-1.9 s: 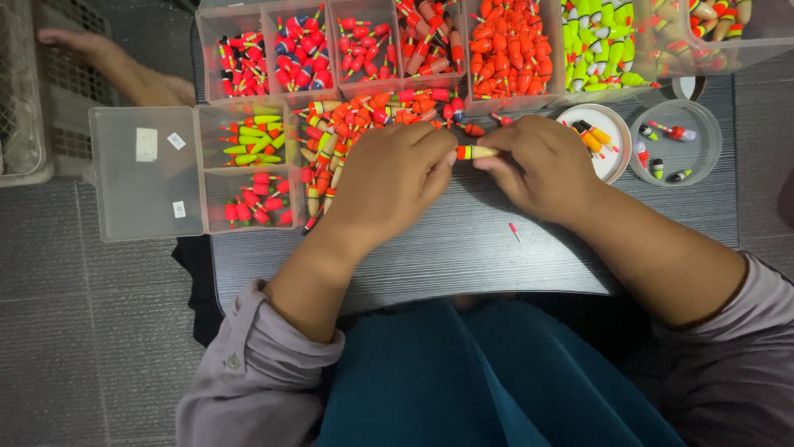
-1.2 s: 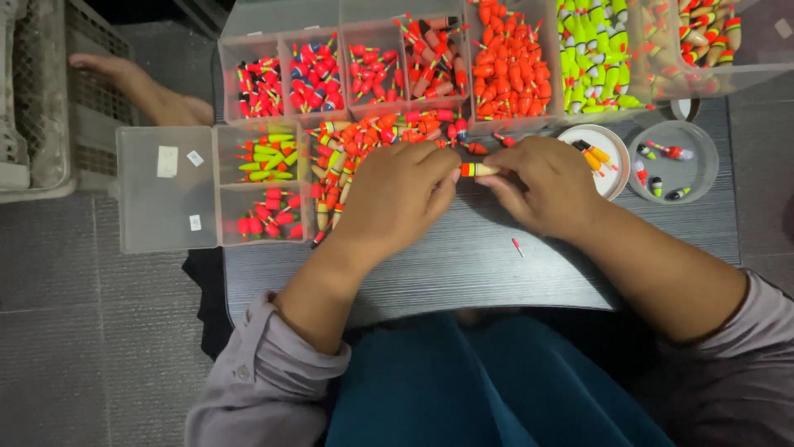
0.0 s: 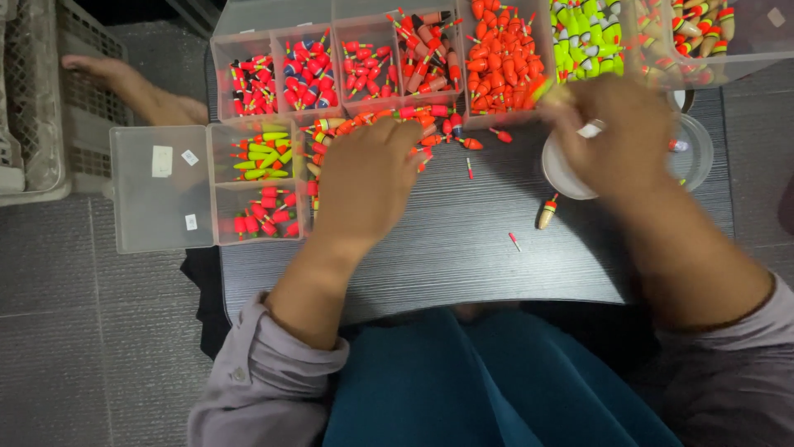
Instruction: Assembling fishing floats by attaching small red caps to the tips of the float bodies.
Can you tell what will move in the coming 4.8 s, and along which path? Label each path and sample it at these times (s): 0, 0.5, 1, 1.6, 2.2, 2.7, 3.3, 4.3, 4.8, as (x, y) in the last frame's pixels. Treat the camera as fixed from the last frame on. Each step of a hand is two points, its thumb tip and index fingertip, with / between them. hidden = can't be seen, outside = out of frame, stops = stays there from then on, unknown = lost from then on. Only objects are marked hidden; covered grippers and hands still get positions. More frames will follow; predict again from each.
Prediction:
tan float with yellow band and orange top: hidden (417, 170) (470, 168) stops
left hand: (423, 158)/(419, 132) (407, 175)/(405, 164) (464, 180)/(462, 157) (481, 183)/(481, 156) (480, 186)/(480, 153) (479, 176)/(484, 150) (478, 174)/(479, 149) (487, 180)/(488, 154) (485, 180)/(485, 147)
right hand: (549, 103)/(566, 98) (762, 1)/(758, 18) (492, 173)/(492, 160) (497, 175)/(498, 170) (495, 176)/(496, 169) (500, 163)/(496, 159) (499, 166)/(493, 161) stops

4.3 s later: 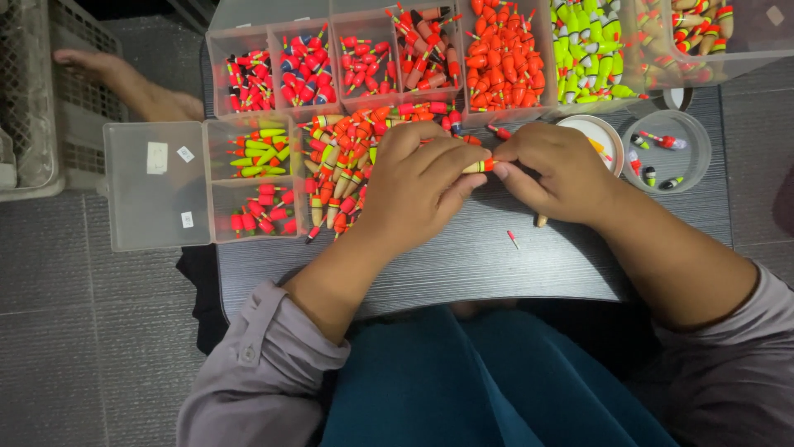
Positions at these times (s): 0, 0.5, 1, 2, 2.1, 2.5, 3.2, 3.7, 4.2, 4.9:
small orange float: hidden hidden hidden (473, 142) (472, 143) (469, 149) (477, 157) stops
left hand: (487, 177)/(488, 150) (484, 177)/(484, 144) (483, 178)/(482, 146) (464, 156)/(473, 132) (469, 162)/(478, 141) (470, 159)/(473, 137) (467, 158)/(463, 152) stops
right hand: (500, 169)/(491, 160) (501, 166)/(488, 157) (498, 168)/(488, 159) (495, 144)/(496, 128) (481, 151)/(488, 139) (478, 156)/(480, 138) (480, 158)/(479, 145) (481, 164)/(484, 143) (479, 166)/(486, 147) (482, 167)/(489, 148)

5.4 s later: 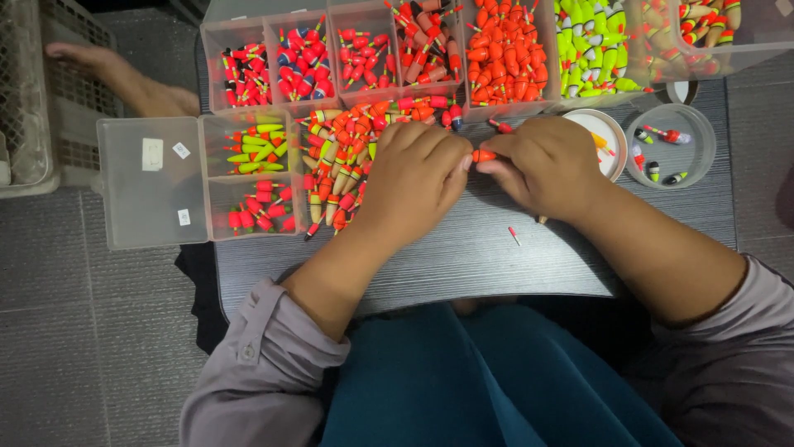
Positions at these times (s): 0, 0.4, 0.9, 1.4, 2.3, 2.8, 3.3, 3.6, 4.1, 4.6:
small red float: (504, 127) (504, 127) (504, 127) (504, 127) (482, 154) stops
left hand: (470, 158)/(470, 151) (470, 158)/(469, 149) (468, 157)/(468, 149) (414, 148)/(408, 124) (466, 158)/(463, 151) (467, 160)/(468, 152) (465, 160)/(468, 148) stops
right hand: (482, 163)/(490, 143) (484, 163)/(494, 143) (485, 160)/(489, 140) (517, 106)/(522, 114) (482, 157)/(484, 142) (481, 159)/(487, 141) (478, 167)/(483, 137) (481, 160)/(484, 143) stops

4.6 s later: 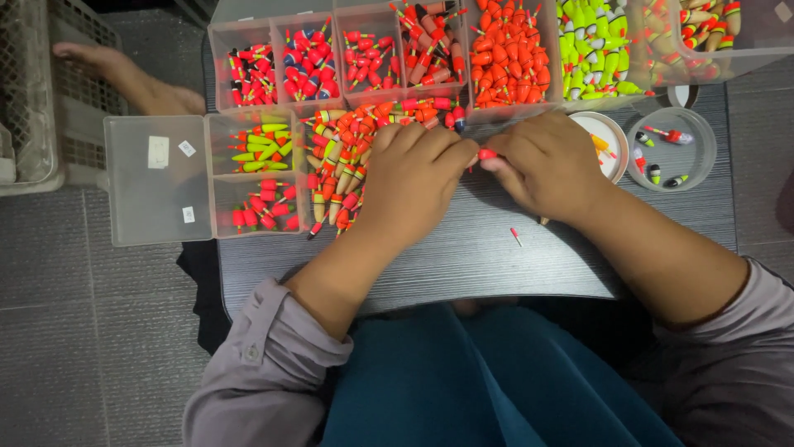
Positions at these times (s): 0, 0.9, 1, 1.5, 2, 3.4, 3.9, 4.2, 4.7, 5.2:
small red float: (488, 154) (488, 154) (487, 154) (474, 92) hidden hidden hidden hidden hidden hidden
left hand: (467, 158)/(477, 148) (469, 159)/(474, 147) (469, 155)/(474, 146) (416, 117)/(410, 79) (431, 183)/(455, 143) (475, 166)/(470, 162) stops
right hand: (485, 164)/(489, 147) (484, 166)/(486, 137) (489, 162)/(489, 140) (474, 99)/(479, 77) (414, 130)/(414, 126) (485, 170)/(488, 148) (488, 169)/(493, 151) stops

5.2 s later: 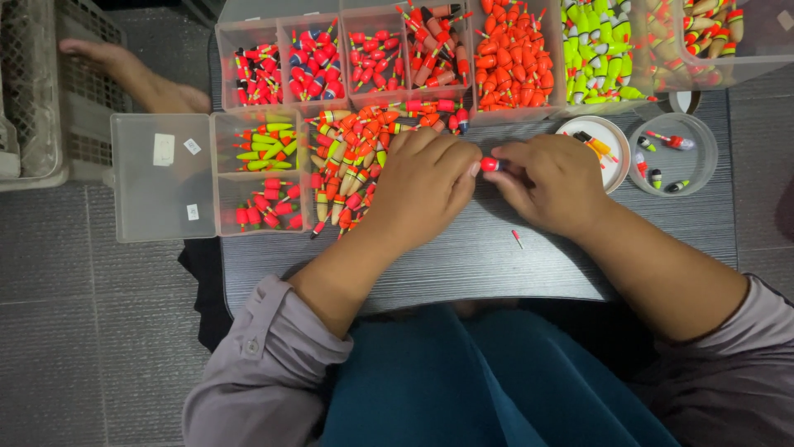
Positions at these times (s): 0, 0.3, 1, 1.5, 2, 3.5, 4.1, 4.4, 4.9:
red and navy float: (494, 164) (496, 164) (495, 164) (496, 163) (469, 147) hidden hidden hidden hidden
small orange float: hidden hidden hidden hidden hidden (469, 185) (476, 178) (475, 171) (480, 172)
left hand: (478, 167)/(478, 159) (479, 166)/(478, 158) (480, 166)/(477, 158) (481, 165)/(480, 157) (444, 158)/(449, 156) (475, 205)/(475, 146) (478, 189)/(468, 177) (482, 181)/(471, 168) (481, 177)/(473, 166)
right hand: (492, 176)/(500, 155) (490, 174)/(498, 148) (491, 173)/(497, 147) (493, 173)/(502, 154) (498, 181)/(503, 150) (481, 184)/(476, 176) (489, 181)/(490, 171) stops

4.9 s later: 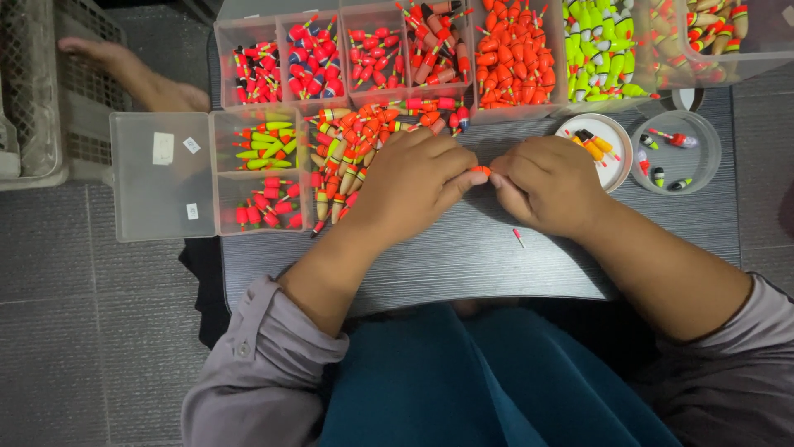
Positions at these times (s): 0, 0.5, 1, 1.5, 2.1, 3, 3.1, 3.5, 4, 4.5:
small red float with dark base: hidden hidden hidden hidden (438, 163) (476, 167) stops
left hand: (481, 176)/(473, 165) (482, 181)/(481, 157) (482, 180)/(481, 156) (483, 177)/(480, 154) (431, 177)/(439, 136) (462, 170)/(458, 163) stops
right hand: (495, 178)/(496, 169) (496, 176)/(494, 167) (495, 176)/(492, 165) (496, 174)/(493, 163) (555, 93)/(577, 103) (478, 173)/(480, 157) (477, 173)/(481, 158) (477, 174)/(483, 159) (478, 174)/(482, 160) (478, 177)/(482, 153)

